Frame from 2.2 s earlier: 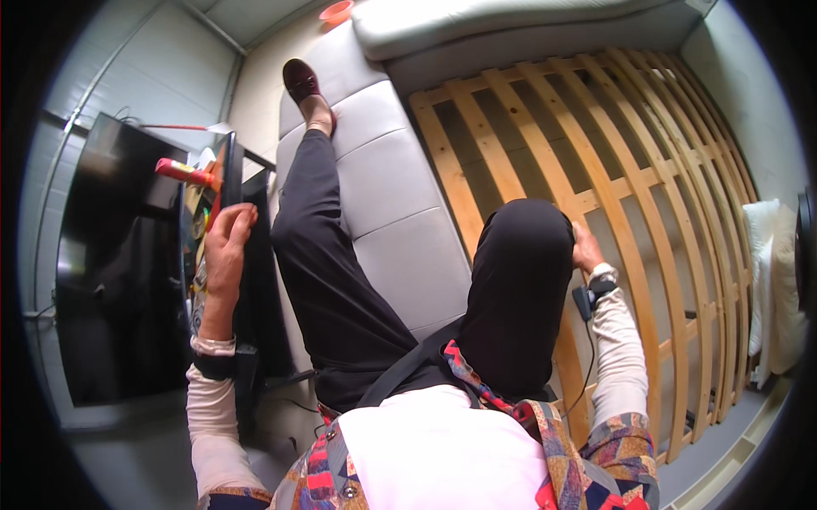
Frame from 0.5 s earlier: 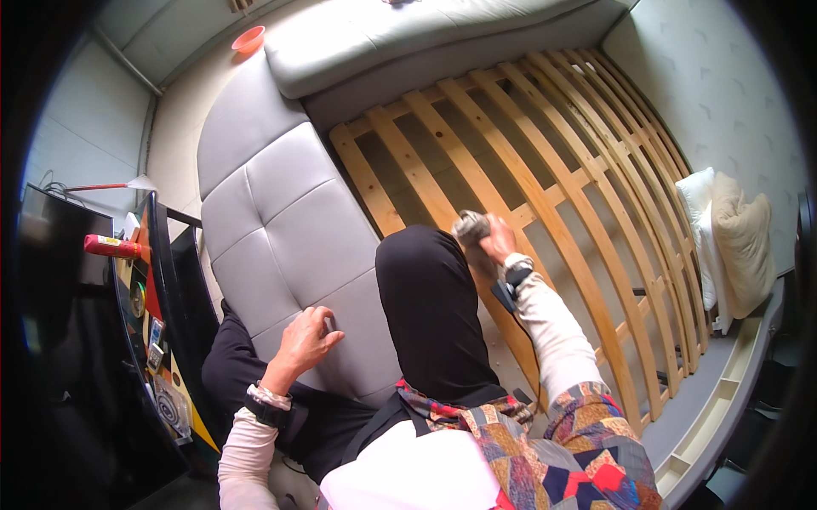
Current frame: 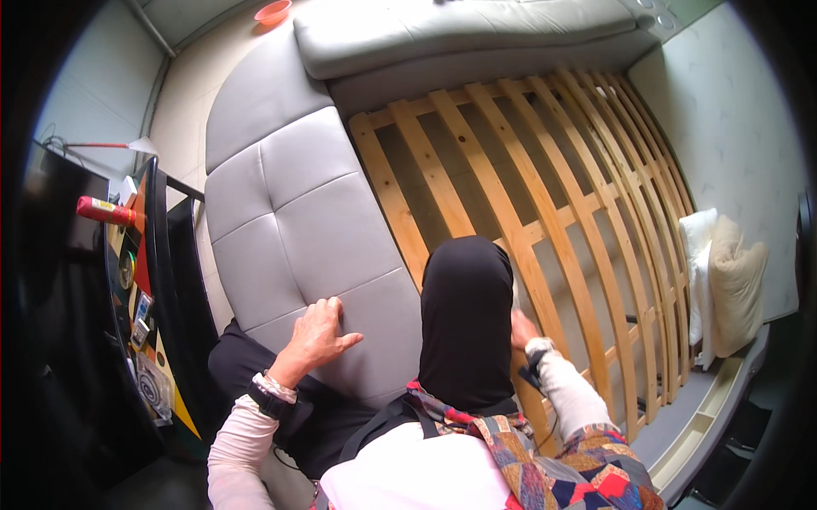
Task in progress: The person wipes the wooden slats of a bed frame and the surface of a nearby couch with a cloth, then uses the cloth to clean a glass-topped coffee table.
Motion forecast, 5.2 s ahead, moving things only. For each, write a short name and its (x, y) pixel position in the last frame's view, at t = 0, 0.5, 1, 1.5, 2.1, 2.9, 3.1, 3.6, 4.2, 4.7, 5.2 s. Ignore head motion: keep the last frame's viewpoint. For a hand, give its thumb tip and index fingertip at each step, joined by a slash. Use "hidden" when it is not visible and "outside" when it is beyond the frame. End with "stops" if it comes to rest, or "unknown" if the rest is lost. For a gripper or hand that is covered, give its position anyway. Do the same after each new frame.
crumpled beige cloth: (516, 296) (504, 270) (488, 235) (464, 190) (370, 217) (347, 260) (355, 254) (315, 238) (326, 324) (319, 296) (315, 212)
left hand: (357, 333)/(336, 309) (360, 330)/(341, 305) (364, 333)/(347, 306) (360, 345)/(348, 311) (357, 352)/(347, 318) (317, 411)/(308, 380) (274, 442)/(263, 416) (299, 375)/(289, 358) (310, 342)/(305, 331) (301, 337)/(291, 323) (308, 345)/(293, 328)
right hand: (507, 327)/(503, 314) (501, 286)/(506, 275) (476, 273)/(478, 256) (473, 193)/(469, 176) (405, 220)/(377, 189) (379, 271)/(353, 235) (387, 265)/(360, 226) (314, 210)/(292, 167) (339, 323)/(310, 292) (330, 291)/(297, 247) (327, 201)/(303, 189)

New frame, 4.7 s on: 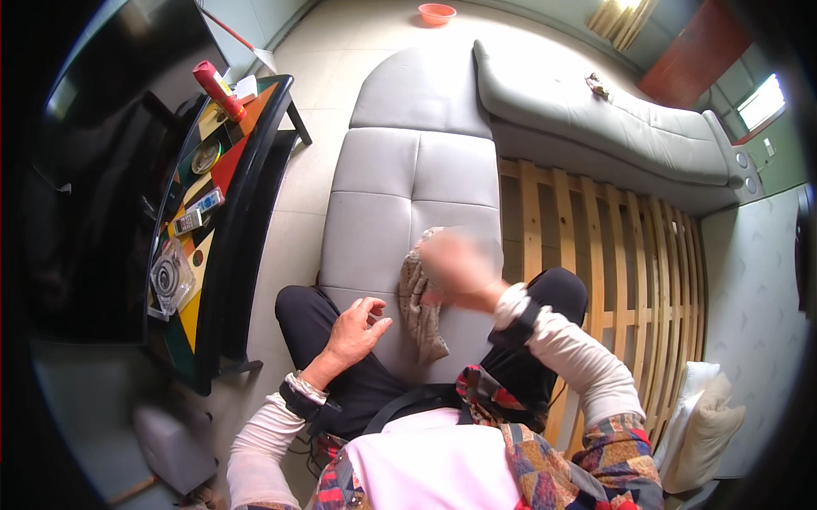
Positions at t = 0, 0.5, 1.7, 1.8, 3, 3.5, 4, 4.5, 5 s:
crumpled beige cloth: (420, 291) (448, 221) (422, 359) (418, 360) (370, 276) (351, 215) (358, 232) (379, 292) (384, 282)
left hand: (388, 317)/(381, 301) (385, 327)/(377, 305) (395, 328)/(390, 312) (394, 325)/(390, 309) (389, 307)/(338, 255) (346, 227)/(320, 184) (354, 244)/(348, 214) (367, 299)/(372, 266) (372, 297)/(371, 264)
right hand: (431, 291)/(424, 242) (463, 218)/(447, 197) (436, 351)/(421, 331) (431, 350)/(416, 330) (381, 322)/(369, 284) (489, 304)/(483, 292) (502, 299)/(497, 298) stops

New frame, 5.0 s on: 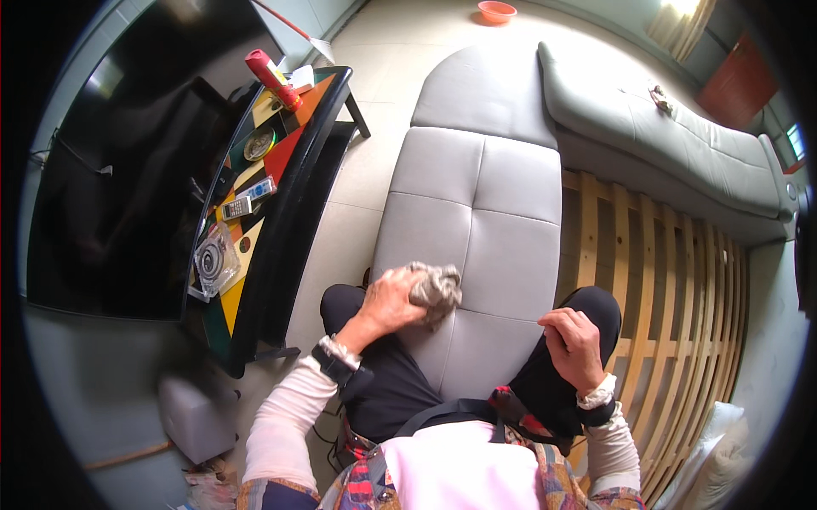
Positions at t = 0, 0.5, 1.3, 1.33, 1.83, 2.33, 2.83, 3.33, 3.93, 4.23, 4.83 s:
crumpled beige cloth: (435, 291) (460, 289) (460, 349) (455, 335) (447, 283) (445, 323) (396, 343) (386, 329) (369, 320) (362, 330) (322, 329)
left hand: (422, 304)/(425, 270) (447, 295)/(444, 261) (441, 347)/(452, 315) (441, 333)/(448, 300) (443, 312)/(437, 278) (444, 336)/(428, 301) (369, 368)/(362, 337) (371, 422)/(365, 418) (371, 432)/(364, 422) (376, 434)/(369, 426) (369, 448)/(357, 431)
right hand: (550, 323)/(546, 318) (548, 326)/(544, 322) (548, 325)/(544, 321) (549, 325)/(544, 321) (548, 319)/(543, 316) (466, 383)/(478, 302) (420, 362)/(411, 305) (402, 344)/(394, 296) (385, 332)/(374, 284) (379, 347)/(369, 292) (328, 362)/(329, 280)

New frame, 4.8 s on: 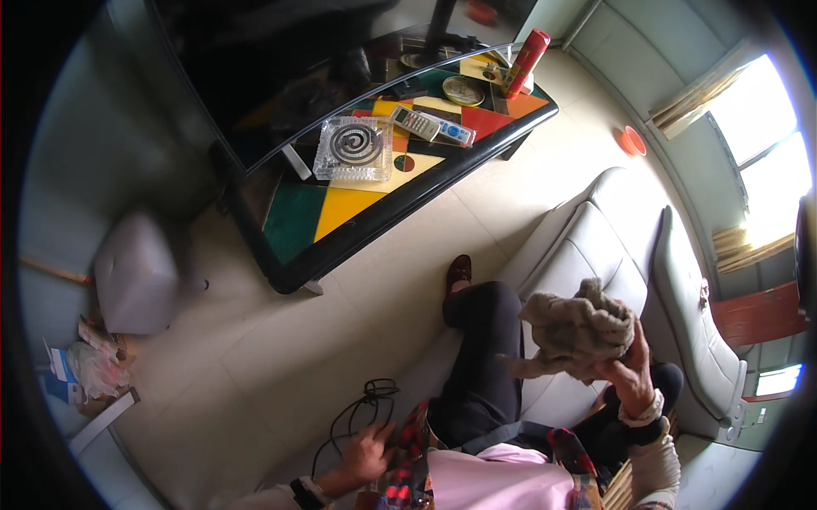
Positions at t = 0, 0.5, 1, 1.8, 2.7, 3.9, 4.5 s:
crumpled beige cloth: (577, 330) (643, 357) (644, 295) (553, 188) (577, 190) (537, 201) (446, 176)
left hand: (395, 445)/(391, 423) (394, 455)/(384, 438) (387, 443)/(376, 435) (428, 339)/(428, 334) (413, 443)/(410, 439) (373, 419)/(365, 412) (361, 310)/(358, 310)
right hand: (601, 362)/(609, 297) (674, 410)/(695, 292) (671, 323)/(683, 270) (567, 192)/(573, 163) (597, 197)/(590, 164) (556, 206)/(541, 167) (451, 184)/(451, 152)

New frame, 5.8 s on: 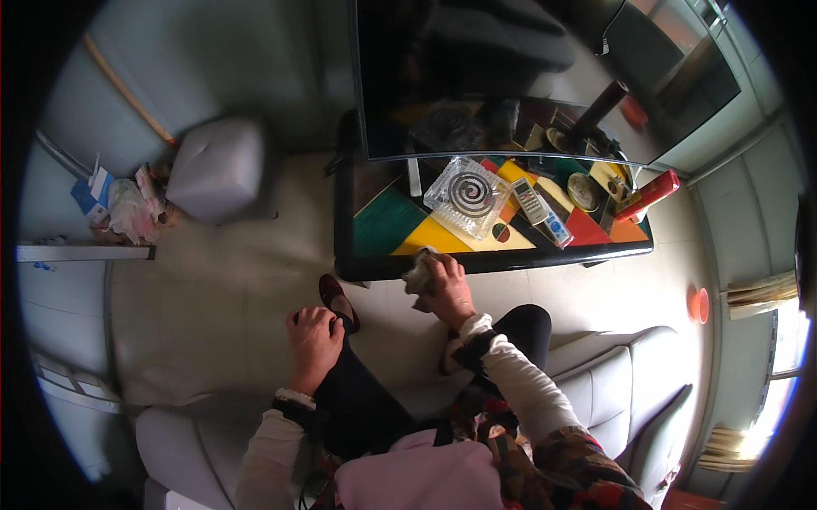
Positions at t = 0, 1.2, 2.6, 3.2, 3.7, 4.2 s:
crumpled beige cloth: (421, 277) (379, 267) (366, 263) (373, 225) stops
left hand: (339, 317)/(332, 317) (389, 290)/(363, 253) (350, 321)/(349, 321) (341, 325)/(340, 322) (339, 328)/(339, 324) (332, 327)/(331, 323)
right hand: (424, 292)/(427, 253) (384, 277)/(386, 241) (376, 266)/(365, 231) (378, 213)/(391, 171) (377, 212)/(385, 174) (375, 215)/(373, 181)

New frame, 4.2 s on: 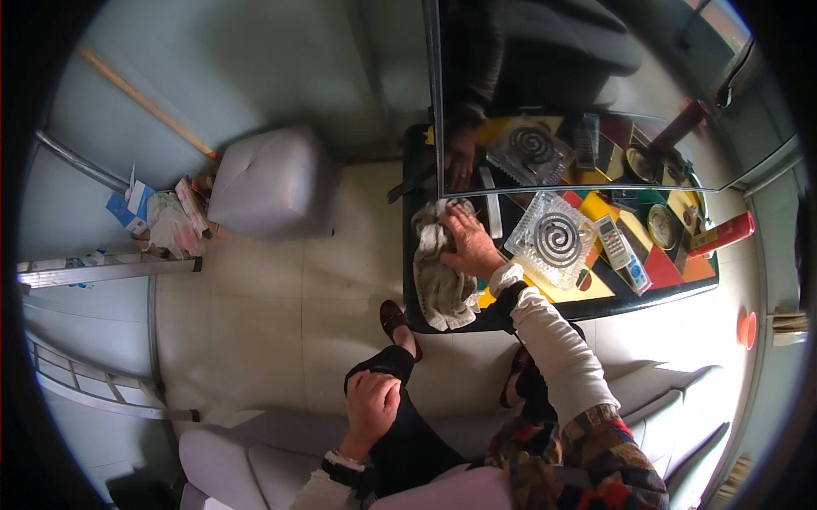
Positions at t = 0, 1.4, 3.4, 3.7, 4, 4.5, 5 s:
crumpled beige cloth: (442, 264) (642, 368) (496, 291) (460, 275) (482, 304) (466, 270) (474, 301)
left hand: (397, 382)/(396, 379) (408, 375)/(404, 378) (391, 381)/(388, 381) (379, 365)/(374, 364) stops
right hand: (444, 253)/(441, 214) (671, 387)/(673, 328) (503, 298)/(510, 256) (457, 286)/(463, 251) (483, 314)/(488, 285) (468, 255)/(469, 228) (477, 310)/(478, 279)

